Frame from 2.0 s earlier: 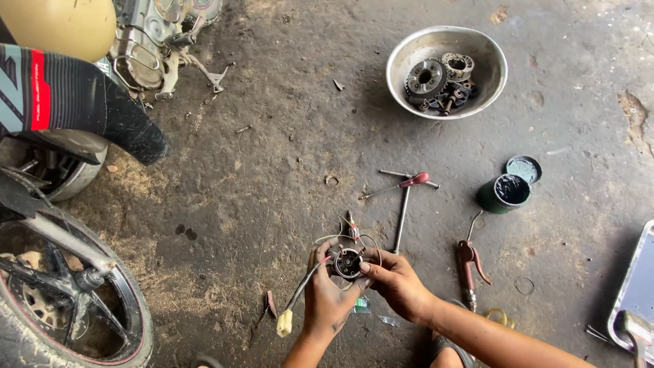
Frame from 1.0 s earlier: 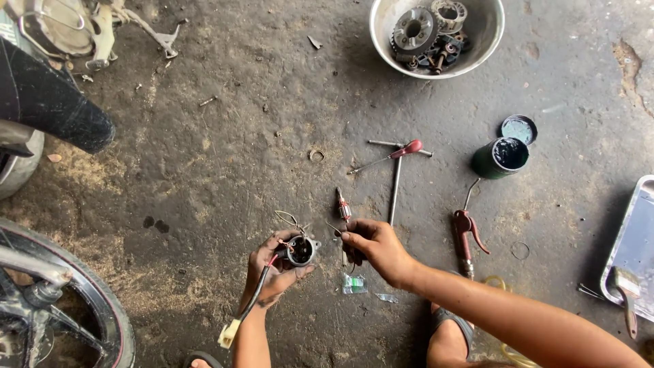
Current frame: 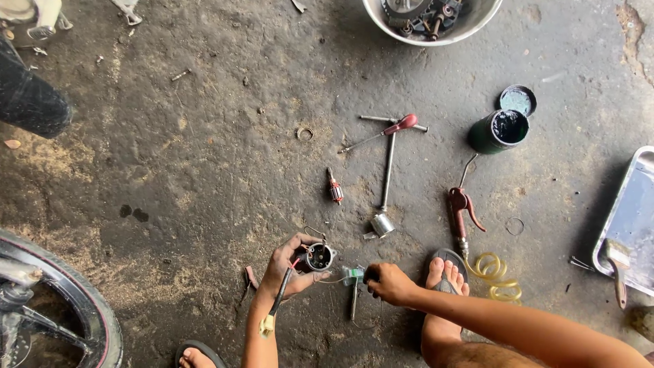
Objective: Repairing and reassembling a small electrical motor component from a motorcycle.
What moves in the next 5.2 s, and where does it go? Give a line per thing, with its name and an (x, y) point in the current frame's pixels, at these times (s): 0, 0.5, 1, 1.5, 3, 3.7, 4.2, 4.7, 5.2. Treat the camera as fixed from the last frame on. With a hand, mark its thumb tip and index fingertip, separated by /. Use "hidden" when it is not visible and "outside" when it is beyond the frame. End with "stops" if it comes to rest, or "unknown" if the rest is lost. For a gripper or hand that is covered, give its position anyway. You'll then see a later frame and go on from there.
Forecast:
round motor housing with cable and connector: (318, 257) (299, 247) (290, 239) (288, 238) (298, 244) (310, 243) stops
thin bent wire: (340, 279) (341, 231) (341, 231) (341, 231) (341, 231) hidden hidden hidden hidden
left hand: (329, 278)/(320, 245) (311, 265)/(298, 236) (301, 255)/(288, 227) (302, 253)/(285, 228) (312, 257)/(295, 231) (323, 253)/(304, 233) (321, 247)/(303, 232) stops
right hand: (369, 280)/(368, 279) (359, 238)/(365, 233) (328, 194)/(346, 188) (337, 209)/(339, 202) (337, 232)/(334, 227) (325, 243)/(325, 237) (322, 240)/(324, 233) (337, 238)/(333, 235) (330, 246)/(321, 237)

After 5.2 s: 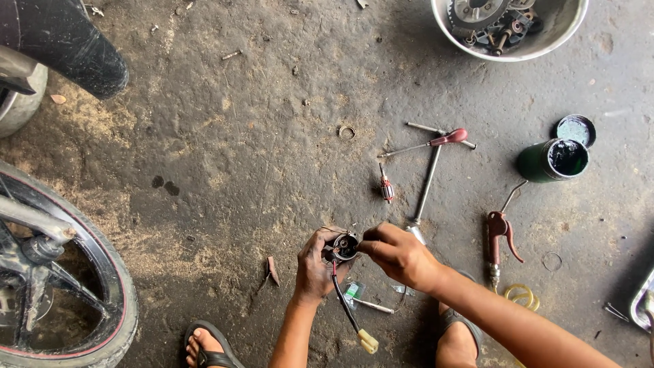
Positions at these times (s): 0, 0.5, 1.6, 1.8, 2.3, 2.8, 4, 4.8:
right hand: (368, 253)/(362, 243) (362, 261)/(349, 246) (361, 264)/(351, 250) (361, 263)/(352, 248) (364, 266)/(357, 247) (362, 269)/(354, 251) (367, 266)/(355, 248) (364, 260)/(359, 244)

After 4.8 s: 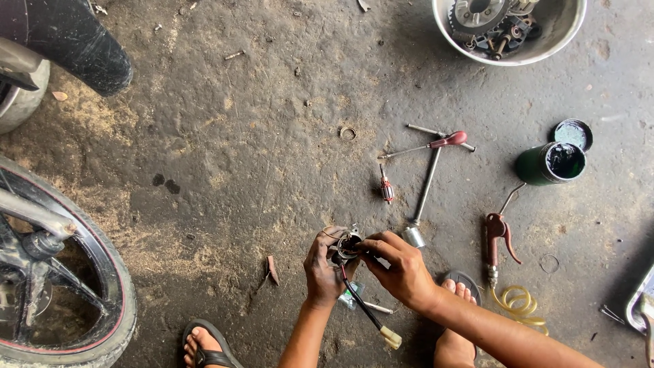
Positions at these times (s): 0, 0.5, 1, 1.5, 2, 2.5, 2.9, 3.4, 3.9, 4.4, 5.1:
right hand: (365, 259)/(360, 243) (370, 264)/(359, 245) (364, 265)/(353, 246) (363, 264)/(352, 244) (361, 262)/(352, 243) (362, 262)/(354, 244) (362, 260)/(356, 244) (361, 256)/(357, 239) (358, 250)/(361, 235) (354, 246)/(363, 234) (355, 240)/(363, 231)

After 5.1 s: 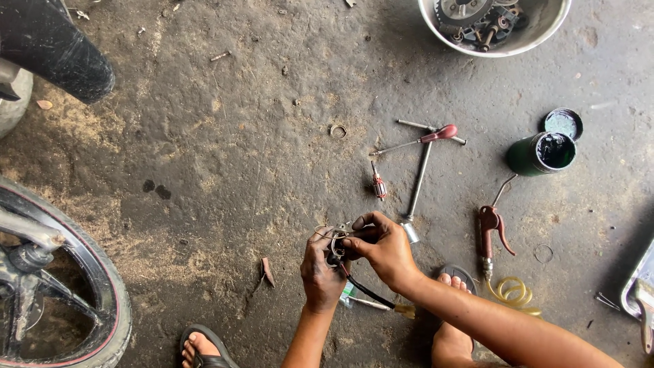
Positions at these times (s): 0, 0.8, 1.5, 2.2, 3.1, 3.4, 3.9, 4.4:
left hand: (351, 246)/(331, 234) (350, 245)/(332, 235) (351, 245)/(336, 235) (355, 248)/(336, 236) (354, 251)/(338, 236) (356, 252)/(341, 237) (361, 255)/(345, 238) (364, 257)/(346, 240)
right hand: (347, 240)/(355, 231) (347, 248)/(352, 234) (351, 251)/(355, 227) (355, 255)/(357, 225) (352, 267)/(355, 224) (351, 272)/(352, 225) (365, 258)/(349, 218) (365, 256)/(350, 224)

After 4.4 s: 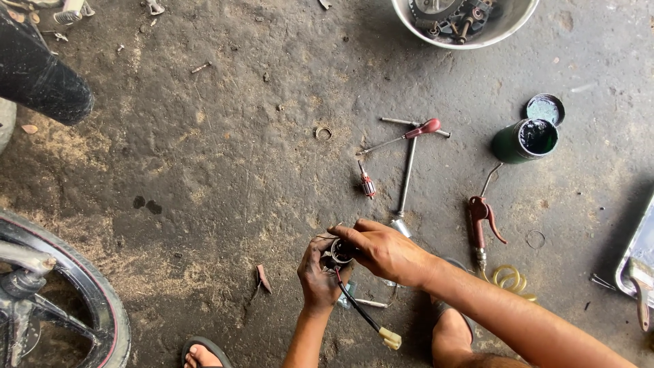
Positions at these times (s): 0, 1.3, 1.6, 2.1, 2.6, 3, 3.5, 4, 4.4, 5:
right hand: (354, 256)/(337, 225) (351, 257)/(340, 212) (354, 260)/(337, 214) (349, 261)/(340, 223) (345, 255)/(350, 227) (346, 255)/(351, 234) (348, 261)/(347, 237) (345, 259)/(348, 231) (350, 263)/(346, 228) (349, 266)/(342, 230)

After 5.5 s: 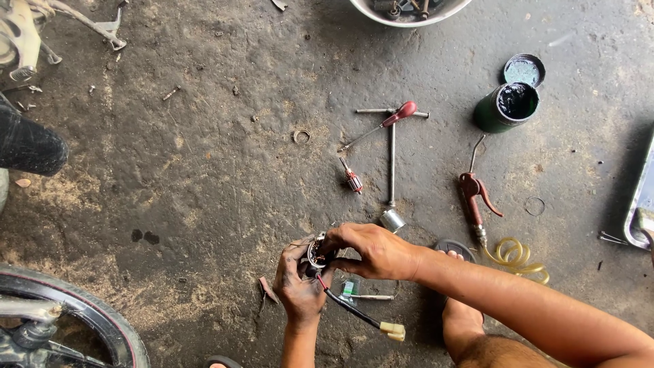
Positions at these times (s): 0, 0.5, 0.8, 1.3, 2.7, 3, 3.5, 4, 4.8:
left hand: (335, 258)/(309, 246) (337, 254)/(312, 241) (338, 254)/(314, 241) (342, 254)/(316, 243) (330, 276)/(311, 251) stops
right hand: (338, 270)/(326, 239) (335, 265)/(324, 235) (334, 260)/(333, 240) (335, 257)/(338, 241) (328, 270)/(335, 254) (330, 270)/(337, 253) (331, 274)/(337, 257) (331, 270)/(337, 252) (338, 268)/(336, 249)

